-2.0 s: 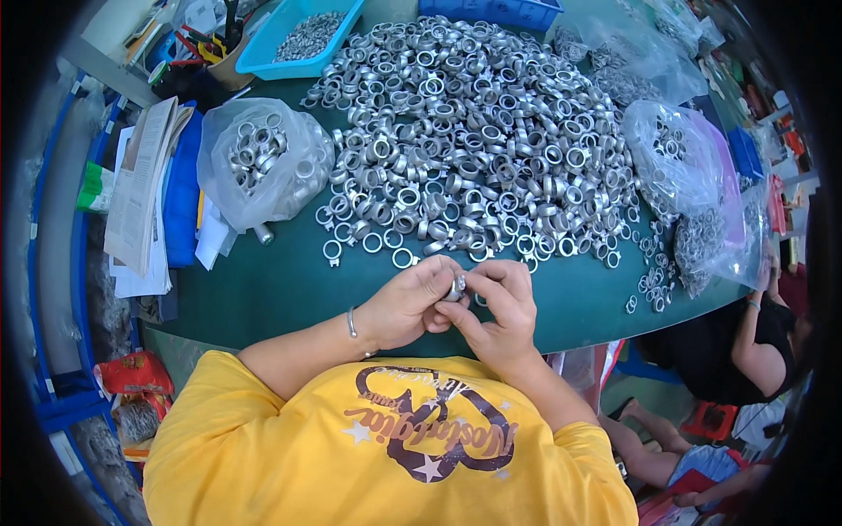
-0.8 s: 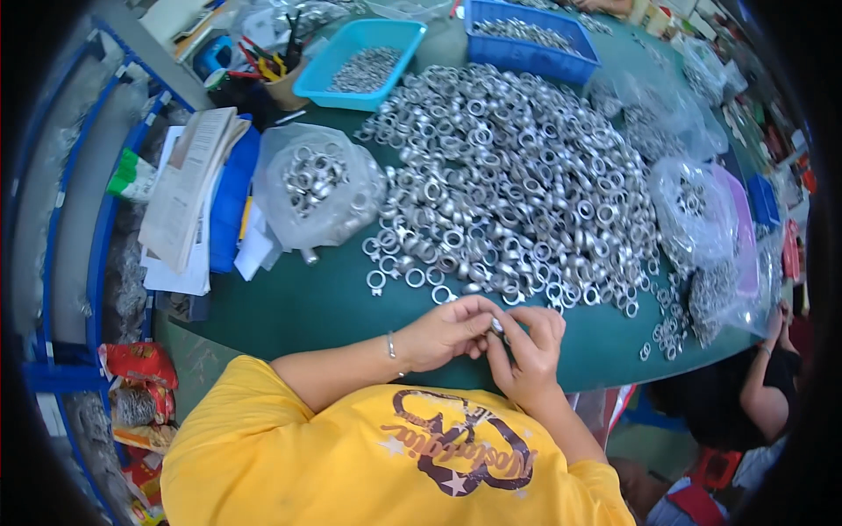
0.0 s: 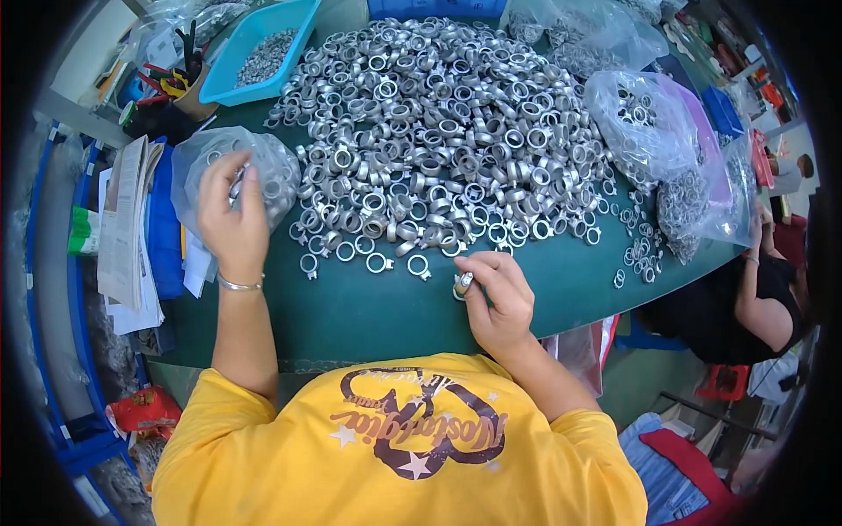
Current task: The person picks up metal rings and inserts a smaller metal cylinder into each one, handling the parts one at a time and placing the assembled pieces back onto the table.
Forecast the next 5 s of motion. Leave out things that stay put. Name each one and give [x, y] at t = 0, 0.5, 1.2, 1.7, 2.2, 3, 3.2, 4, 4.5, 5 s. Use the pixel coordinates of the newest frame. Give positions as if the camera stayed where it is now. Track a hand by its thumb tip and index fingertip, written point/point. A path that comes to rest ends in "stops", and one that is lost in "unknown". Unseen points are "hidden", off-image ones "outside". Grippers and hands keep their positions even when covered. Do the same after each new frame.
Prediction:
wide silver metal ring: hidden hidden [416, 267] [415, 267] [418, 269] [313, 347] [322, 348] [325, 352] [323, 349] [321, 346]
left hand: [255, 170]/[252, 156] [387, 223]/[387, 190] [421, 259]/[426, 257] [422, 262]/[423, 255] [427, 262]/[427, 255] [325, 330]/[324, 329] [331, 330]/[330, 329] [331, 330]/[331, 330] [337, 321]/[336, 321] [326, 327]/[327, 327]
right hand: [474, 275]/[464, 260] [476, 279]/[468, 264] [451, 306]/[453, 290] [757, 344]/[688, 381] unknown

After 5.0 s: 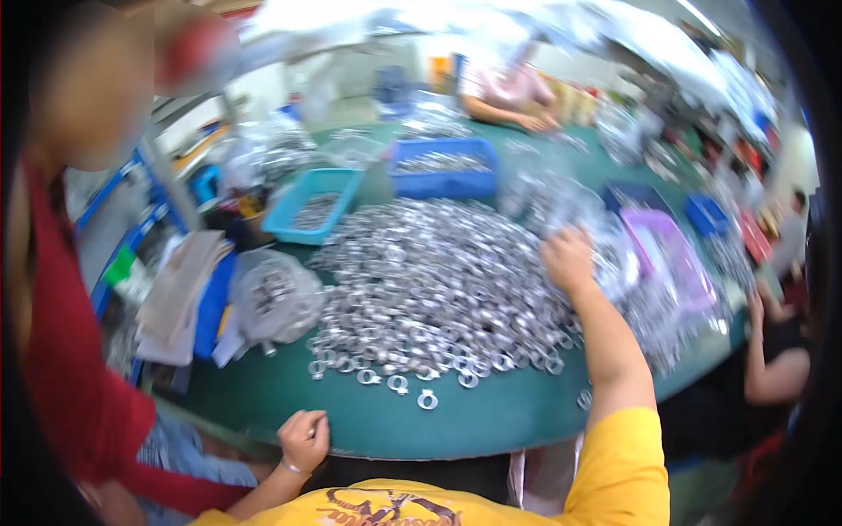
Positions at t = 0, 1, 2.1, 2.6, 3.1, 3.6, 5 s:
wide silver metal ring: [313, 430] [309, 431] [309, 432] [315, 397] [347, 356] [340, 355] hidden
small bunch of silver rings: hidden hidden hidden [454, 258] [379, 340] [392, 340] [312, 316]
left hand: [323, 417]/[323, 417] [320, 420]/[320, 416] [318, 420]/[320, 419] [336, 387]/[334, 382] [374, 355]/[368, 340] [364, 349]/[364, 339] [288, 317]/[298, 323]
right hand: [552, 245]/[554, 244] [581, 225]/[592, 211] [596, 204]/[599, 200] [460, 252]/[451, 247] [385, 337]/[376, 329] [388, 339]/[388, 334] [315, 312]/[304, 301]

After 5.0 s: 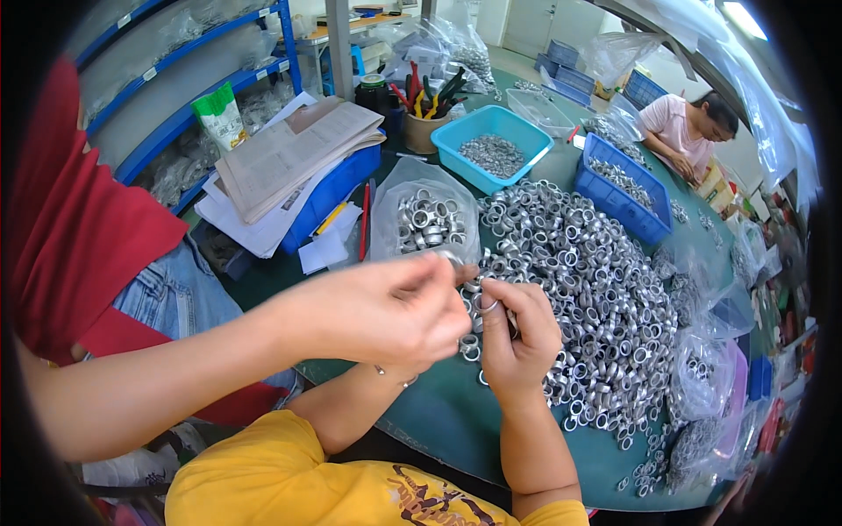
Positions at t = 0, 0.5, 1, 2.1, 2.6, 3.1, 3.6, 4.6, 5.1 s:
thin silver metal ring: hidden [471, 300] [466, 300] [449, 284] [462, 314] [453, 307] [462, 315] [451, 296] [452, 298]
small bunch of silver rings: [488, 302] [507, 319] [507, 318] [496, 294] [489, 306] [475, 304] [479, 304] hidden hidden
left hand: [436, 276]/[446, 290] [462, 312]/[460, 299] [454, 302]/[454, 289] [436, 283]/[445, 280] [463, 310]/[462, 298] [456, 303]/[453, 291] [467, 313]/[467, 290] [454, 293]/[452, 279] [455, 293]/[453, 280]
right hand: [491, 297]/[491, 280] [476, 308]/[479, 293] [474, 307]/[477, 297] [491, 289]/[487, 272] [480, 296]/[484, 289] [470, 311]/[467, 277] [479, 304]/[492, 287] unknown

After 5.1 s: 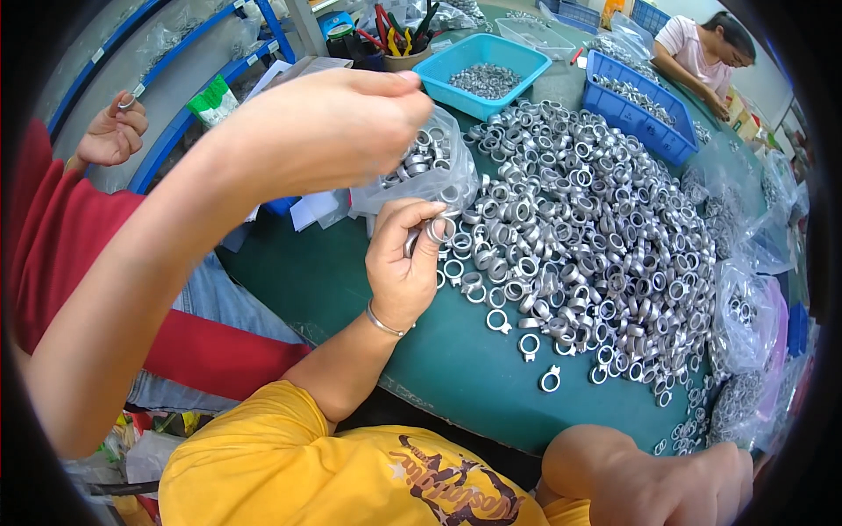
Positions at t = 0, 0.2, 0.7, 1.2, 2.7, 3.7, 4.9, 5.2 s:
wide silver metal ring: [410, 242] [408, 241] [422, 237] [439, 248] [439, 261] [435, 258] [455, 263] [456, 262]
thin silver metal ring: [441, 229] [438, 227] [451, 235] [462, 242] [469, 251] [467, 250] [485, 255] [486, 255]
left hand: [443, 222]/[439, 208] [441, 221]/[435, 206] [445, 226]/[440, 209] [447, 237]/[443, 226] [470, 247]/[470, 231] [472, 247]/[470, 234] [488, 251]/[485, 237] [487, 250]/[485, 238]

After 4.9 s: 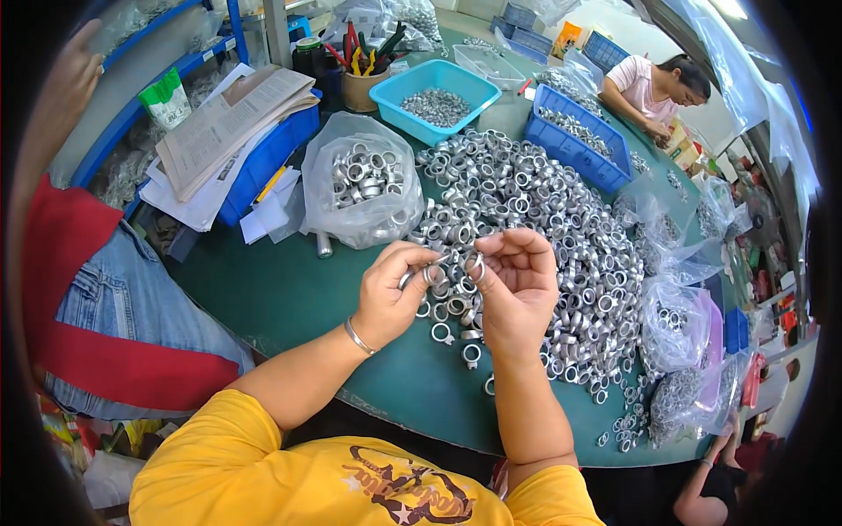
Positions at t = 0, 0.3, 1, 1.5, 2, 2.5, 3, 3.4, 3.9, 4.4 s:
small bunch of silver rings: [475, 267] [474, 271] [468, 267] [427, 235] [401, 221] [378, 228] [602, 184] [570, 179] [424, 242] [365, 198]
left hand: [436, 270]/[434, 257] [435, 269]/[433, 258] [432, 269]/[433, 255] [432, 267]/[435, 253] [443, 271]/[446, 241] [443, 269]/[442, 249] [438, 267]/[435, 257] [435, 267]/[432, 257] [431, 260]/[429, 250] [445, 251]/[445, 238]
right hand: [476, 266]/[506, 231] [472, 271]/[499, 237] [473, 265]/[484, 241] [429, 230]/[436, 211] [397, 220]/[427, 193] [383, 223]/[389, 210] [601, 184]/[603, 180] [574, 188]/[574, 181] [426, 241]/[433, 224] [360, 199]/[371, 184]

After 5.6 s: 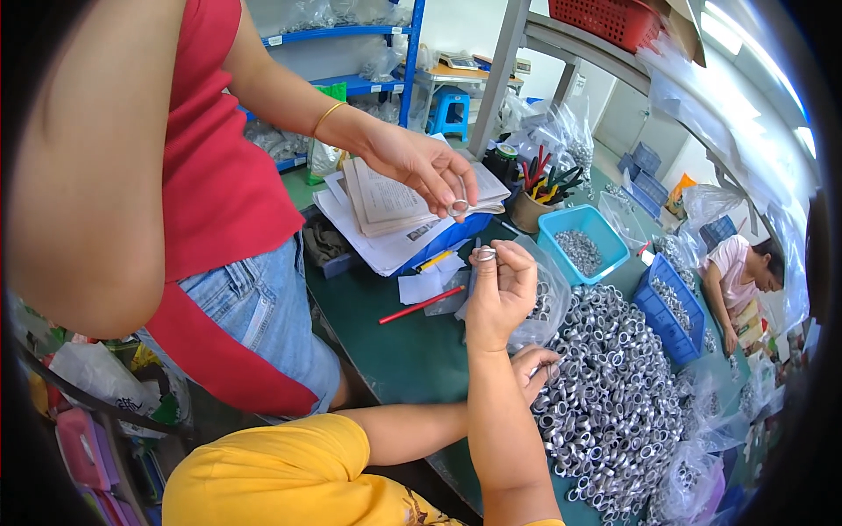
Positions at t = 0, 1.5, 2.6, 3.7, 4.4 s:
thin silver metal ring: hidden [552, 377] [521, 331] [528, 341] [524, 342]
small bunch of silver rings: [485, 254] [509, 268] [570, 331] [544, 333] [537, 331]
left hand: [556, 369]/[554, 359] [558, 376]/[557, 367] [522, 333]/[521, 323] stops
right hand: [484, 254]/[498, 250] [509, 265]/[523, 249] [573, 326]/[562, 308] [543, 331]/[539, 313] [540, 337]/[535, 316]

